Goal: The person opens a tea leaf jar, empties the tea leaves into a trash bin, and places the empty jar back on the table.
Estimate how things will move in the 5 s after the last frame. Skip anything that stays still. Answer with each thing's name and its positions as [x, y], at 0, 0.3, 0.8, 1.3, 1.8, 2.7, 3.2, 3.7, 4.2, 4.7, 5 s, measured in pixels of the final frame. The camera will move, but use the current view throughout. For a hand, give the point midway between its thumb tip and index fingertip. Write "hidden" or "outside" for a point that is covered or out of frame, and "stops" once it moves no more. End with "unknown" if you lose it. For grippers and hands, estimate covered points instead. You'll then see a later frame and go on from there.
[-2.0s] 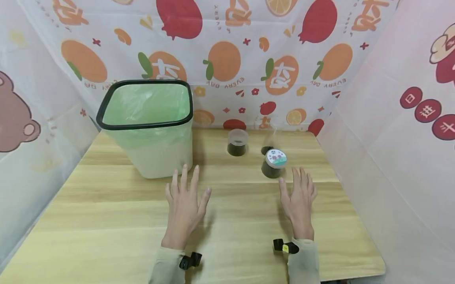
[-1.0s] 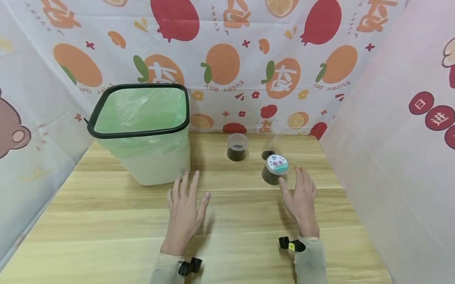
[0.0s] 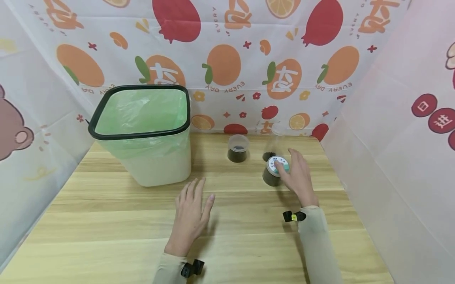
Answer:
clear plastic tea jar: [274, 174] [273, 173] [271, 173] [271, 173] [270, 167] [261, 163] [251, 164] [242, 169] [235, 171] stops
round jar lid with floral label: [278, 165] [277, 164] [274, 165] [275, 164] [275, 159] [269, 155] [262, 156] [254, 160] [248, 162] stops
left hand: [196, 187] [194, 187] [193, 189] [193, 190] [199, 183] [208, 178] [209, 173] [208, 165] [211, 164] stops
right hand: [271, 156] [264, 156] [258, 163] [260, 162] [259, 156] [250, 152] [242, 154] [235, 159] [229, 162] stops

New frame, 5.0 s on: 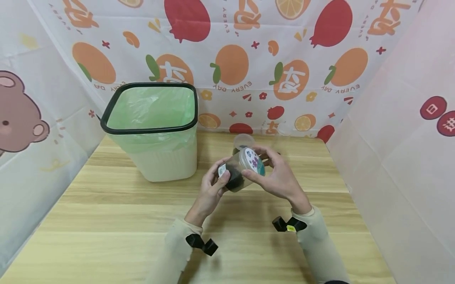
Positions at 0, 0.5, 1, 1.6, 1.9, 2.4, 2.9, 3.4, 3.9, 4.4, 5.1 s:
clear plastic tea jar: [240, 170] [240, 173] [237, 175] [235, 177] [233, 179] [237, 176] [232, 177] [230, 171] [235, 169] [237, 171] [237, 172]
round jar lid with floral label: [252, 162] [254, 166] [251, 169] [248, 172] [248, 176] [252, 173] [245, 174] [243, 165] [247, 162] [250, 164] [251, 164]
right hand: [236, 160] [236, 165] [233, 168] [232, 176] [231, 178] [232, 175] [226, 176] [226, 177] [235, 178] [240, 149] [229, 156]

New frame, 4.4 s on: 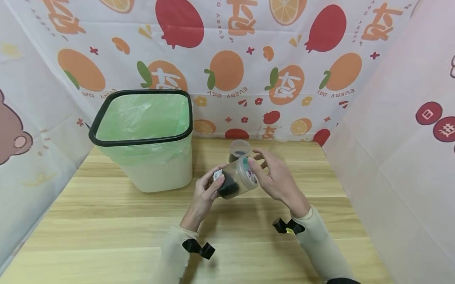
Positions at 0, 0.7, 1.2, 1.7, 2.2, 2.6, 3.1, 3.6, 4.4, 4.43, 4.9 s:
round jar lid with floral label: [248, 173] [248, 173] [251, 172] [253, 174] [252, 176] [262, 161] [294, 135] [307, 138] [298, 156] [298, 156] [297, 159]
left hand: [212, 172] [213, 173] [214, 172] [212, 172] [211, 173] [211, 175] [211, 182] [214, 181] [211, 183] stops
right hand: [237, 157] [226, 164] [226, 167] [227, 175] [230, 181] [244, 161] [277, 132] [290, 133] [285, 153] [285, 154] [284, 158]

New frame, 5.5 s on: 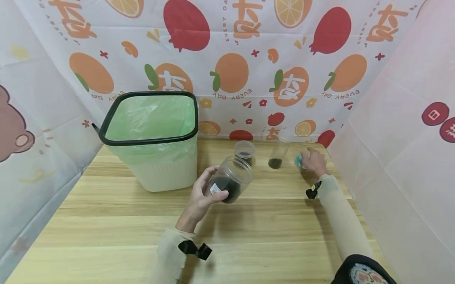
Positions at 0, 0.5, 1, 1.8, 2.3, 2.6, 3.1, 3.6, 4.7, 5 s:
clear plastic tea jar: [230, 180] [226, 169] [222, 151] [179, 116] [156, 103] [146, 101] [145, 104] [150, 107] stops
left hand: [214, 180] [206, 168] [195, 154] [151, 118] [126, 102] [118, 98] [116, 99] [123, 100] stops
right hand: [294, 150] [309, 131] [309, 113] [273, 112] [250, 120] [247, 121] [244, 124] [249, 127] [246, 130] [246, 131]

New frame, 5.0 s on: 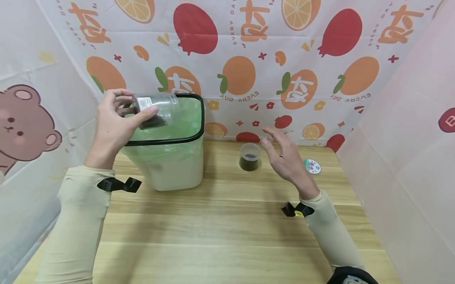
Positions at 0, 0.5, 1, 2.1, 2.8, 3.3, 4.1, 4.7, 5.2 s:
left hand: [131, 102] [135, 102] [138, 102] [138, 101] [138, 101] [143, 101] [145, 99] [146, 98] [150, 98]
right hand: [251, 134] [253, 135] [251, 137] [227, 140] [188, 137] [188, 139] stops

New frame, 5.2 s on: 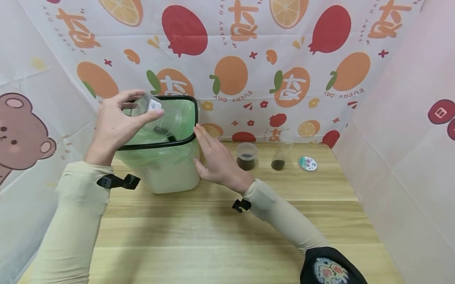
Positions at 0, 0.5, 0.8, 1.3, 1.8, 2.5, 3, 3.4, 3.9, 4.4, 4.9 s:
clear plastic tea jar: [155, 115] [154, 120] [156, 121] [146, 116] [137, 106] [135, 105] [131, 101] [120, 96] [128, 104] [167, 125] [204, 154]
left hand: [141, 101] [147, 110] [149, 113] [137, 108] [126, 95] [133, 96] [120, 97] [104, 94] [112, 103] [149, 128] [192, 155]
right hand: [182, 144] [181, 144] [182, 144] [182, 145] [182, 145] [182, 144] [182, 141] [183, 140] [187, 138] [205, 141] [231, 153]

